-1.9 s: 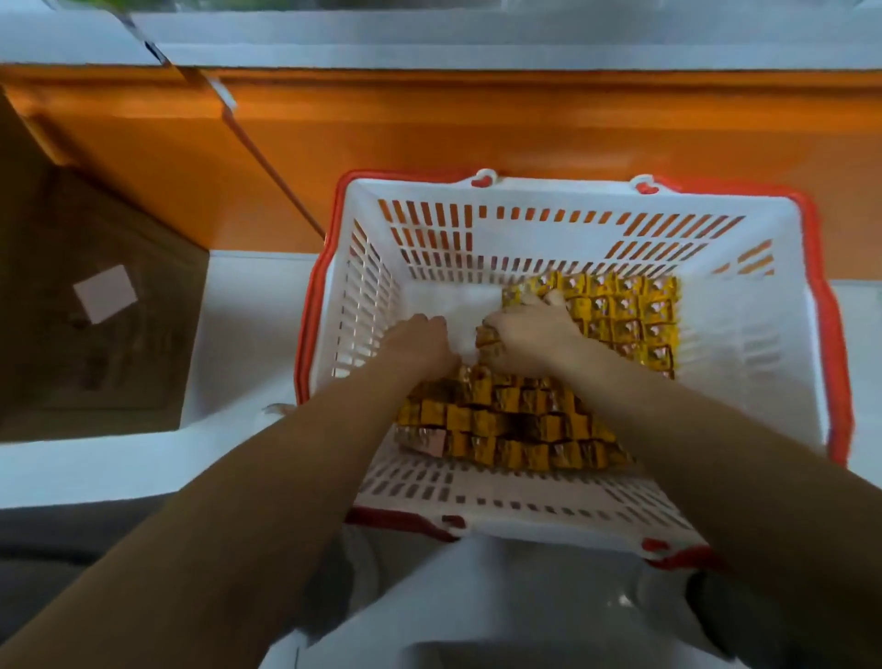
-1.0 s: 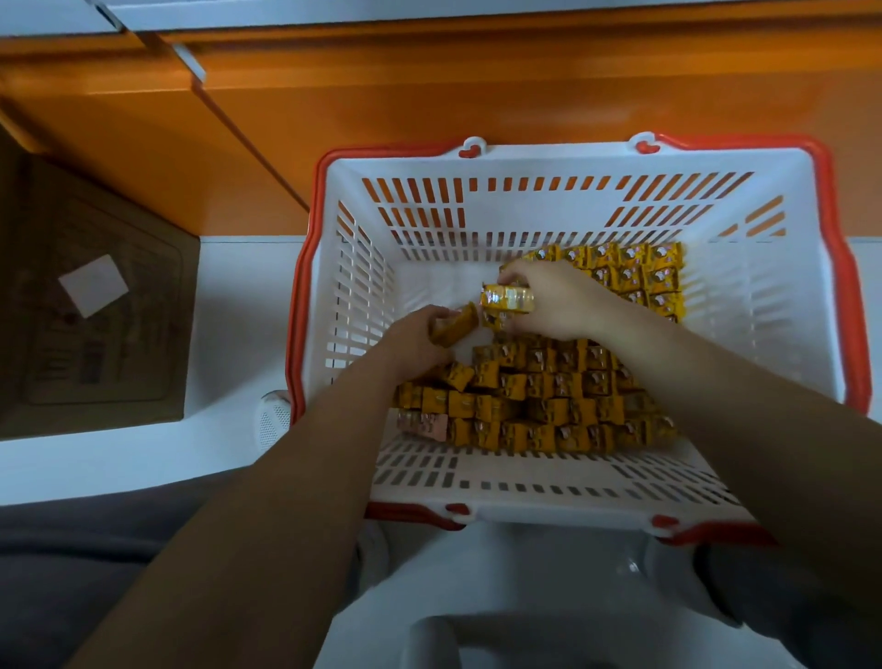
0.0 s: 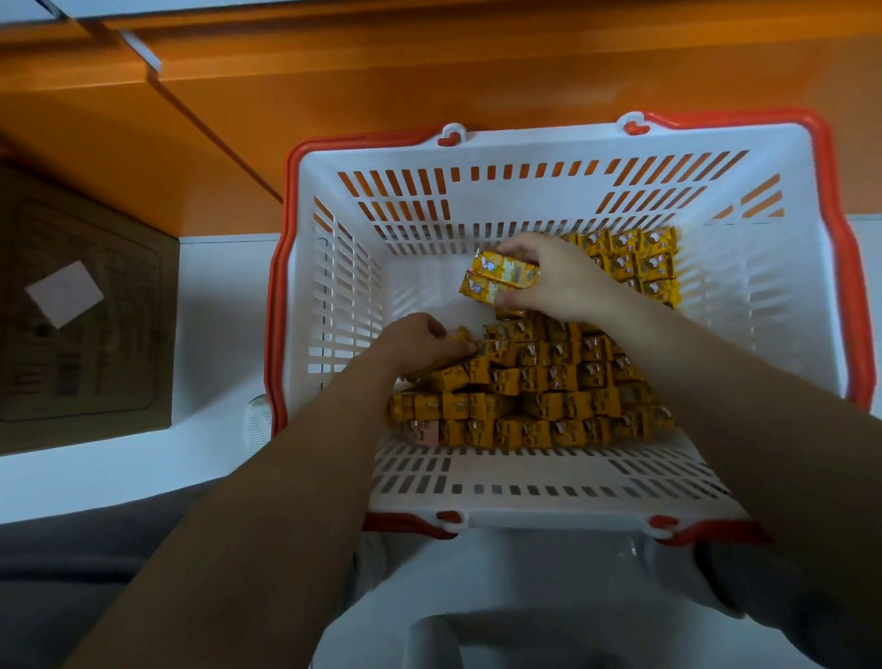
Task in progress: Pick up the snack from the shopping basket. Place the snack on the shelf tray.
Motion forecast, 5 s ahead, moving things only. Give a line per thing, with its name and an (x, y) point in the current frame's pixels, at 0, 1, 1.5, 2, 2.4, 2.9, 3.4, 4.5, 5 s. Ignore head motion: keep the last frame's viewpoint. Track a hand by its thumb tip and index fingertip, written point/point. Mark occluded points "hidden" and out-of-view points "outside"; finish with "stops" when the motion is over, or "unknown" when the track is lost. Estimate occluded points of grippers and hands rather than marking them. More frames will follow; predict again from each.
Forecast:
yellow snack packet: (507, 269) (488, 104) hidden outside outside outside stops
yellow snack packet: (485, 290) (398, 98) hidden hidden hidden hidden hidden outside outside
yellow snack packet: (444, 359) (291, 101) hidden hidden hidden hidden hidden hidden hidden
left hand: (474, 342)/(440, 333) (404, 99)/(352, 53) unknown
right hand: (491, 298)/(494, 249) (484, 113)/(457, 53) unknown

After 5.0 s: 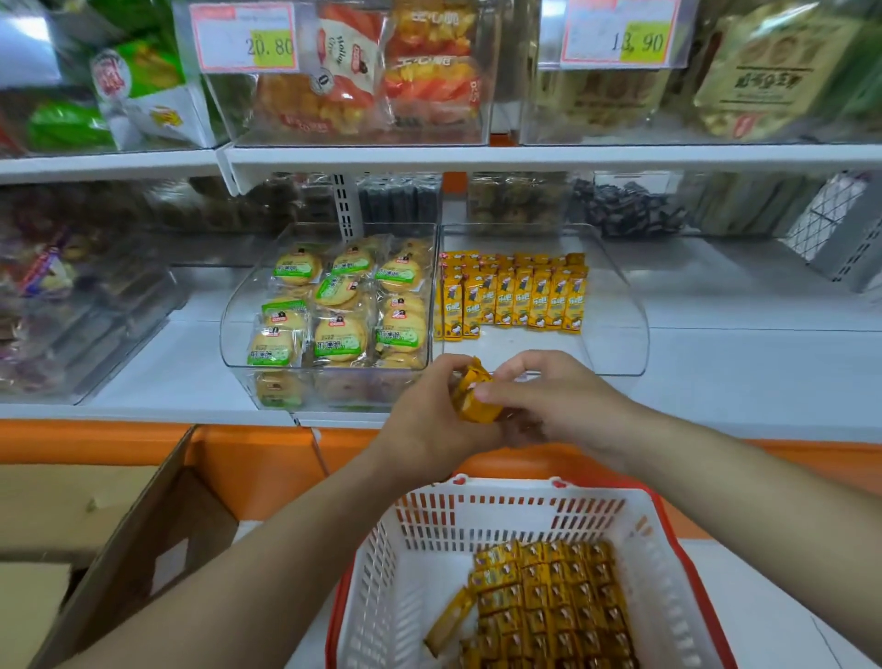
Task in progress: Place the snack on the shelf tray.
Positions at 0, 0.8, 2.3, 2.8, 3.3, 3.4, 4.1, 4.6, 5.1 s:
yellow snack packet: (477, 395) (484, 415) (492, 301) stops
yellow snack packet: hidden (416, 368) (443, 365) (492, 374) (490, 362) (491, 355) (508, 307) stops
left hand: (516, 428)/(488, 370) (464, 359)/(442, 358) (467, 374)/(445, 334) (518, 381)/(477, 349) (499, 363)/(493, 331) (498, 354)/(490, 320) (459, 368)/(429, 331) (460, 376)/(452, 353) (467, 597)/(451, 576)
right hand: (469, 389)/(486, 387) (480, 408)/(478, 384) (478, 318)/(468, 313) (520, 369)/(527, 369) (498, 329)/(486, 291) (492, 328)/(487, 296) (510, 297)/(512, 274) (528, 338)/(533, 321) (512, 567)/(508, 558)

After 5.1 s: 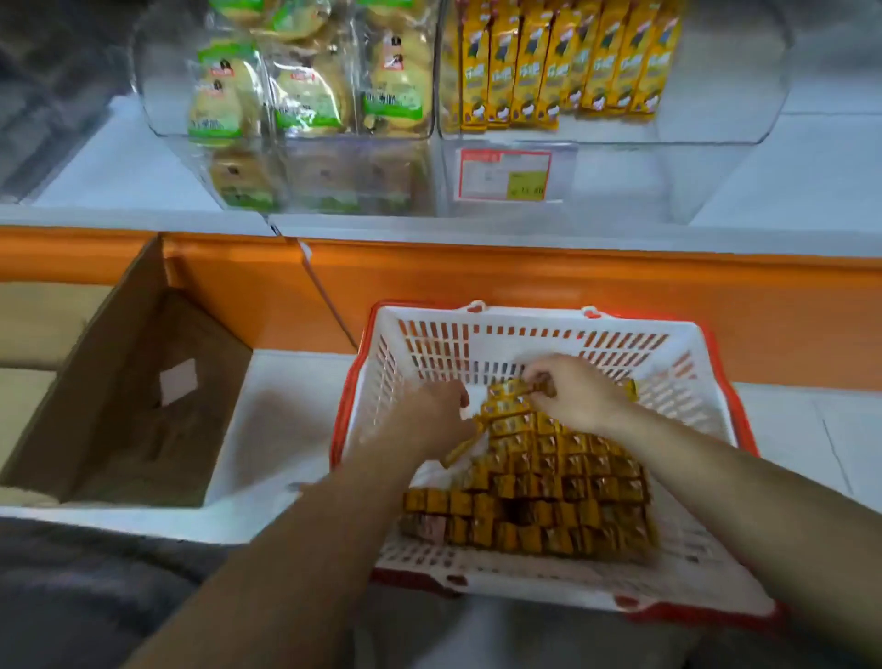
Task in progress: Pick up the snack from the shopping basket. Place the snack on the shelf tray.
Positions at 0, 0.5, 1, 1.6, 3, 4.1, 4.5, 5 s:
yellow snack packet: (510, 389) (510, 389) (497, 397) (523, 383) (633, 89) (585, 64) (592, 31) (592, 31)
yellow snack packet: hidden (498, 416) (498, 416) (518, 402) (493, 115) (445, 82) (497, 94) (578, 43)
yellow snack packet: hidden hidden hidden hidden (447, 92) (419, 60) (457, 84) (490, 85)
yellow snack packet: (464, 441) (469, 444) (479, 448) (488, 444) (406, 83) (384, 26) (431, 57) (433, 67)
left hand: (477, 421)/(462, 402) (478, 442)/(458, 425) (494, 468)/(480, 444) (506, 469)/(490, 434) (539, 96)/(509, 51) (471, 64)/(427, 26) (523, 56)/(490, 67) (517, 73)/(498, 61)
right hand: (527, 396)/(524, 388) (505, 414)/(516, 388) (503, 421)/(506, 388) (524, 394)/(529, 375) (623, 48)/(588, 90) (586, 60)/(620, 14) (538, 79)/(540, 63) (571, 97)/outside

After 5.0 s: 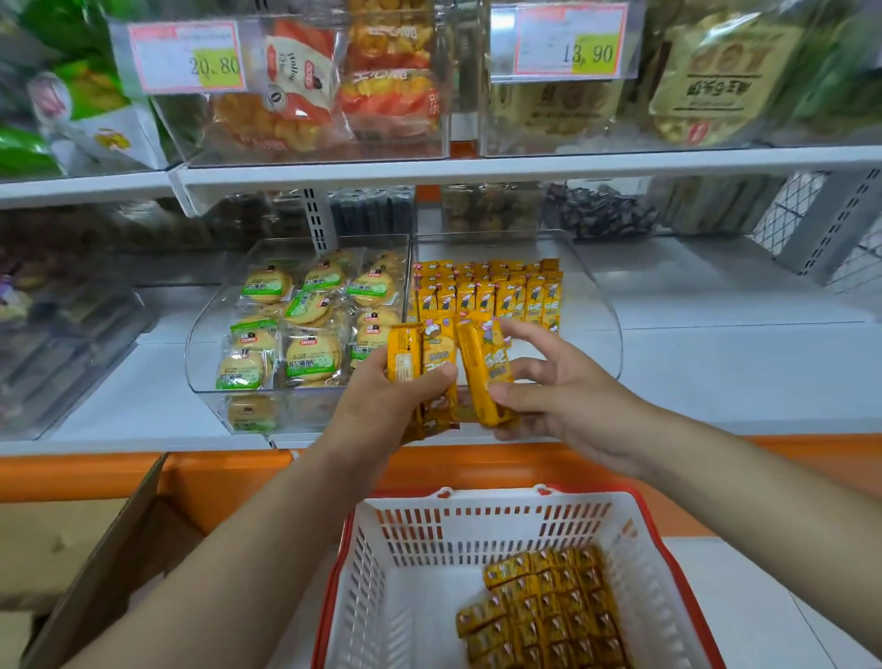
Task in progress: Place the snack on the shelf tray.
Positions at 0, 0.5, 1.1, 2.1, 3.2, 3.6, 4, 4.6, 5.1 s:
yellow snack packet: (485, 371) (534, 302) (525, 315) stops
yellow snack packet: (440, 372) (427, 370) (435, 363) (514, 393) (560, 300) (552, 316) stops
yellow snack packet: (404, 372) (395, 360) (406, 361) (444, 365) (449, 361) (459, 364) (495, 372) (544, 378) (557, 360)
left hand: (455, 370)/(443, 355) (438, 353)/(422, 339) (443, 354)/(427, 338) (477, 367)/(468, 345) (474, 354)/(464, 330) (482, 354)/(465, 327) (514, 389)/(512, 354) (529, 365)/(540, 369) (557, 376)/(543, 344)
right hand: (487, 393)/(487, 322) (528, 306)/(542, 269) (525, 316)/(531, 278) (526, 390)/(551, 373) (561, 299)/(560, 267) (557, 300)/(549, 277) (549, 298)/(545, 280) (581, 386)/(566, 331) (607, 353)/(594, 313)

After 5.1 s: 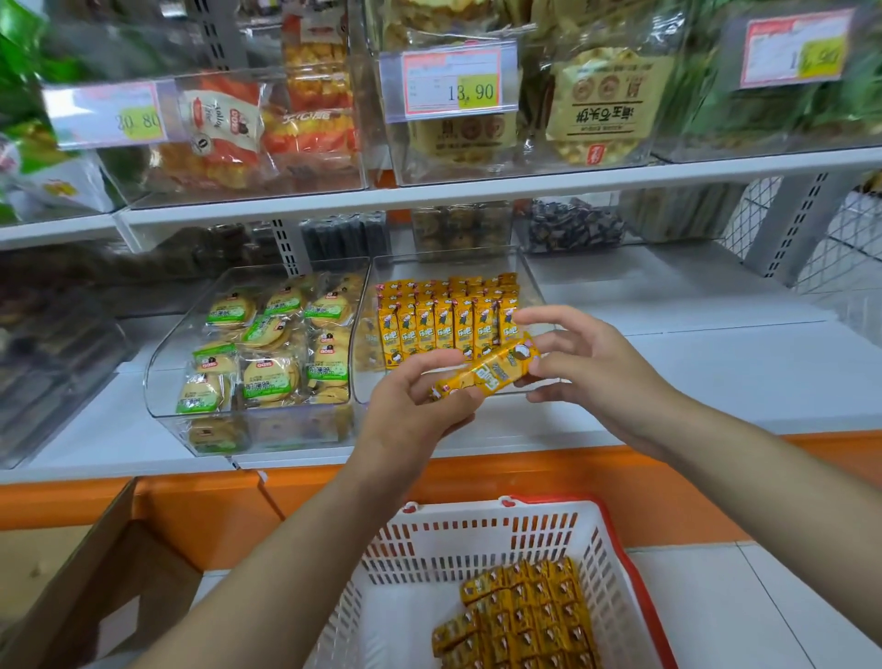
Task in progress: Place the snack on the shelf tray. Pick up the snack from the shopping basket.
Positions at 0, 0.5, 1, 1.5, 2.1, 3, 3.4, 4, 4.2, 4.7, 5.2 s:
yellow snack packet: (487, 372) (497, 342) (500, 316) (498, 320) (497, 333) stops
yellow snack packet: hidden hidden hidden hidden hidden hidden (451, 640) (453, 615) (455, 613) (464, 576) (430, 566)
bunch of yellow snack packets: hidden hidden hidden hidden hidden outside outside outside outside (409, 630) (395, 616)
left hand: (477, 388)/(466, 357) (498, 319)/(487, 306) (482, 331)/(481, 289) (474, 321)/(471, 292) (474, 320)/(471, 290) (430, 658)/(419, 639) outside (432, 664)/(438, 663) outside/(432, 664) (418, 608)/(414, 593) (405, 579)/(405, 571)
right hand: (526, 364)/(509, 326) (499, 335)/(489, 282) (505, 318)/(498, 285) (493, 313)/(489, 284) (488, 313)/(487, 287) (466, 627)/(464, 596) outside/(454, 619) (460, 663)/(458, 617) (461, 655)/(461, 614) (461, 593)/(469, 568) (417, 591)/(424, 571)

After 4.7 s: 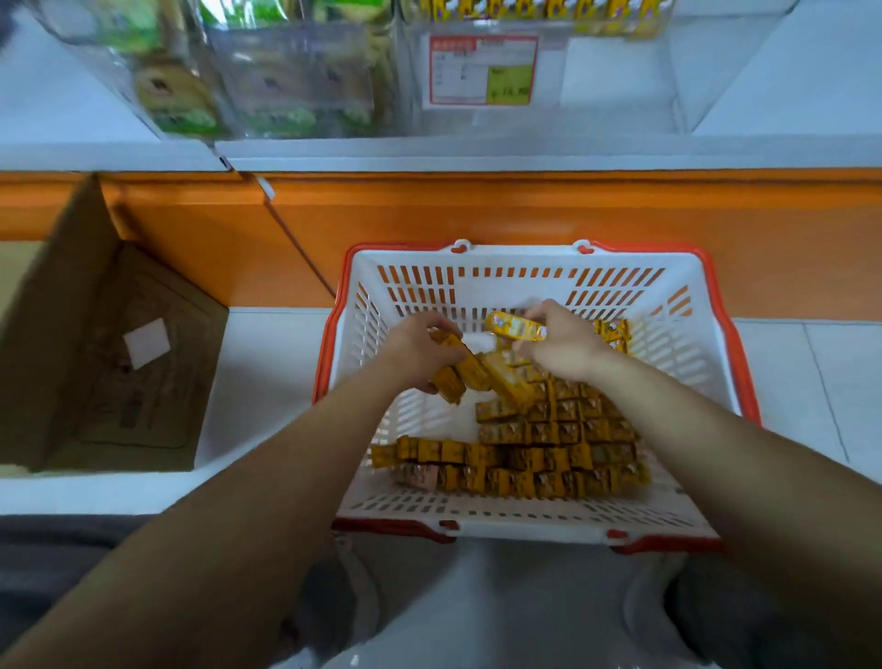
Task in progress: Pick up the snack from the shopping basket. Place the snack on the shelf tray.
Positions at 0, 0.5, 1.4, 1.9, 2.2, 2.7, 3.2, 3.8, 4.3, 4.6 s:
yellow snack packet: (515, 327) (493, 307) (479, 369) (474, 351) (490, 347) (593, 219) (665, 34) outside outside outside
bunch of yellow snack packets: (458, 368) (458, 350) (431, 365) (436, 374) (444, 355) (451, 267) (523, 130) outside outside outside
left hand: (465, 351)/(461, 338) (466, 316)/(464, 309) (446, 379)/(419, 361) (454, 376)/(435, 368) (474, 356)/(449, 338) (512, 255)/(505, 254) (650, 145)/(565, 136) outside outside outside
right hand: (512, 342)/(520, 321) (478, 330)/(485, 312) (466, 386)/(471, 385) (464, 369)/(460, 358) (474, 355)/(477, 342) (535, 259)/(529, 221) (570, 79)/(565, 88) outside outside outside

